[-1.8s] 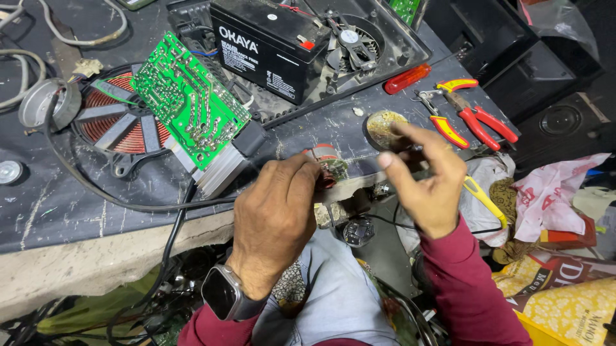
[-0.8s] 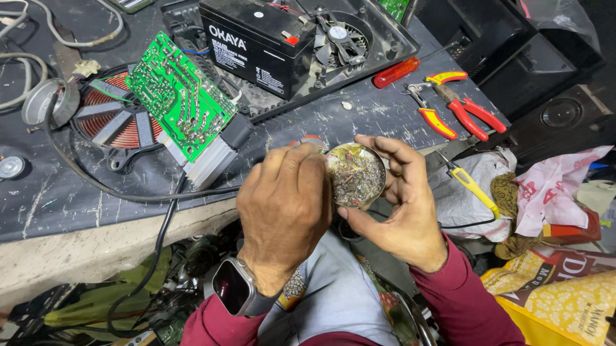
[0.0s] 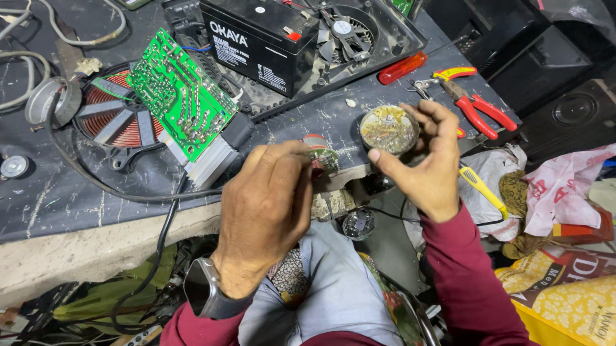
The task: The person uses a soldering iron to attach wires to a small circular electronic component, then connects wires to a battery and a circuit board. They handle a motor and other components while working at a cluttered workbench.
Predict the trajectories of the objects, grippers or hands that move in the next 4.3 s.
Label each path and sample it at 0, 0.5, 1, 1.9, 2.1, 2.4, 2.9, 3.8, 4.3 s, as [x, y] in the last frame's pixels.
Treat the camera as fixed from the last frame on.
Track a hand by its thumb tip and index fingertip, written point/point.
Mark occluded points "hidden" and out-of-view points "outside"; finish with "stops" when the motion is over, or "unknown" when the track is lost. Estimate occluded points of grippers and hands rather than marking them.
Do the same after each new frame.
yellow soldering iron: [483, 190] [483, 190] [487, 183] [488, 160] [477, 152] [473, 147] [470, 116] [547, 162] [523, 182]
right hand: [368, 153]/[415, 99] [419, 193]/[443, 172] [495, 182]/[478, 179] [469, 155]/[469, 156] [452, 148]/[455, 150] [444, 140]/[451, 143] [433, 114]/[445, 129] [582, 155]/[565, 162] [507, 168]/[498, 171]

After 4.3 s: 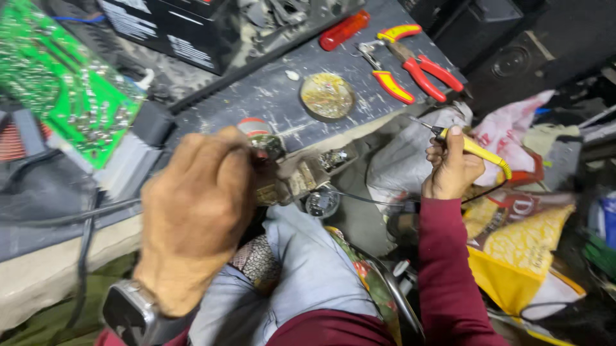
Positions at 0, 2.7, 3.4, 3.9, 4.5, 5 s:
small round red motor component with circuit board: [260, 140] outside outside outside stops
left hand: [244, 165]/[244, 153] outside outside outside outside outside
right hand: [457, 133]/[448, 136] outside outside outside outside outside

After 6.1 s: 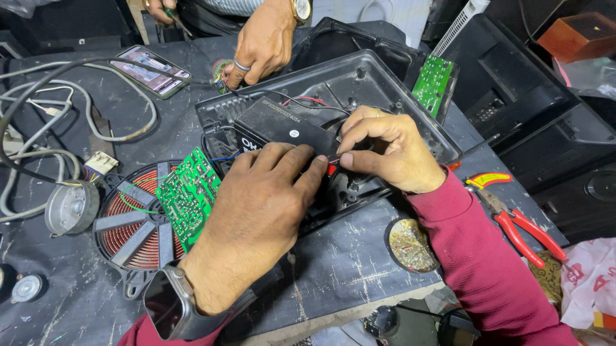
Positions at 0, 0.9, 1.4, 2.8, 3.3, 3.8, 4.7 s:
thin black lead wire: [313, 106] [337, 134] [341, 128] [314, 132] [272, 104] [267, 102] [244, 107]
left hand: [298, 201]/[323, 156] [314, 202]/[314, 184] [314, 204]/[314, 180] [322, 209]/[318, 194] [321, 219]/[319, 201] [322, 215]/[322, 198] [323, 215]/[323, 200]
right hand: [343, 164]/[343, 156] [350, 145]/[351, 137] [351, 138]/[351, 129] [348, 147]/[339, 138] stops

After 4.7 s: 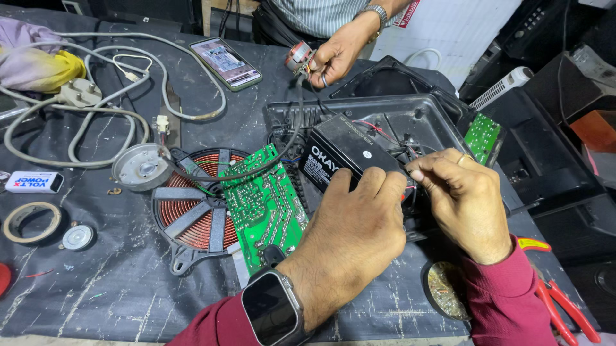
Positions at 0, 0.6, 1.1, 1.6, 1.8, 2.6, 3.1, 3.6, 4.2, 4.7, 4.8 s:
thin black lead wire: [327, 110] [326, 112] [335, 109] [330, 110] [333, 110] [333, 108] [332, 108] [341, 100] [402, 150] [454, 158] [429, 147]
left hand: [382, 232]/[384, 217] [381, 234]/[384, 216] [385, 235]/[384, 222] [387, 236]/[384, 225] [387, 239]/[384, 226] [387, 238]/[384, 221] [389, 236]/[384, 224] [388, 229]/[383, 223] [381, 220]/[387, 191] [395, 177]/[411, 125] [420, 170]/[433, 126]
right hand: [417, 172]/[412, 165] [417, 172]/[412, 164] [419, 172]/[412, 164] [419, 173]/[412, 163] [420, 173]/[413, 164] [418, 174]/[412, 164] [419, 174]/[412, 163] [422, 172]/[414, 159] [416, 162]/[419, 150] [520, 119]/[544, 107] [538, 115]/[563, 106]

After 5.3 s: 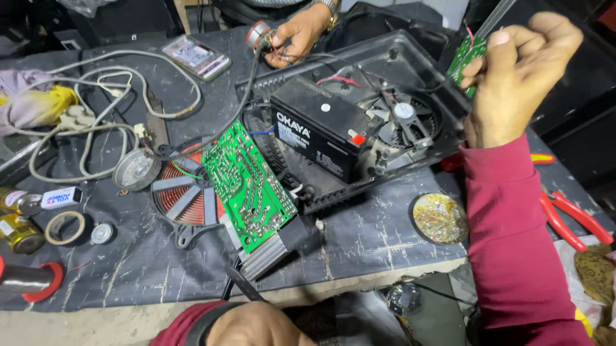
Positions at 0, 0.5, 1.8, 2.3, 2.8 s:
thin black lead wire: [375, 79] [382, 86] [392, 78] [378, 68] [389, 82]
left hand: [266, 252]/[247, 242] [237, 259]/[216, 244] [199, 165]/[189, 146] outside [60, 186]/[58, 164]
right hand: [499, 36]/[526, 29] [488, 41]/[510, 36] [509, 31]/[535, 19] [499, 64]/[485, 57] [493, 88]/[479, 67]

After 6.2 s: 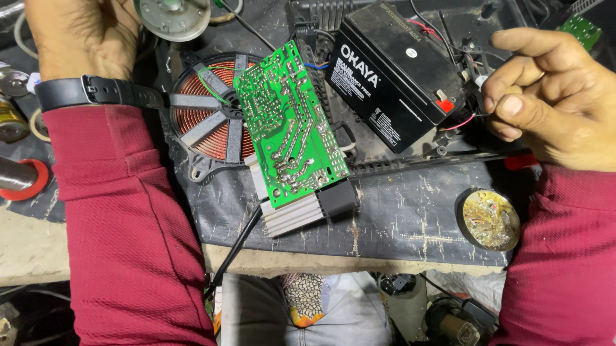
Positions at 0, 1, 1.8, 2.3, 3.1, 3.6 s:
thin black lead wire: [445, 43] [452, 7] [445, 12] [447, 12] [456, 12] [460, 20]
round metal motor housing with grey cable and connector: hidden outside outside outside [262, 12] [363, 29]
right hand: [502, 100]/[505, 42] [510, 104]/[509, 49] [506, 104]/[502, 56] [503, 106]/[498, 59] [504, 104]/[497, 65] [497, 103]/[489, 72]

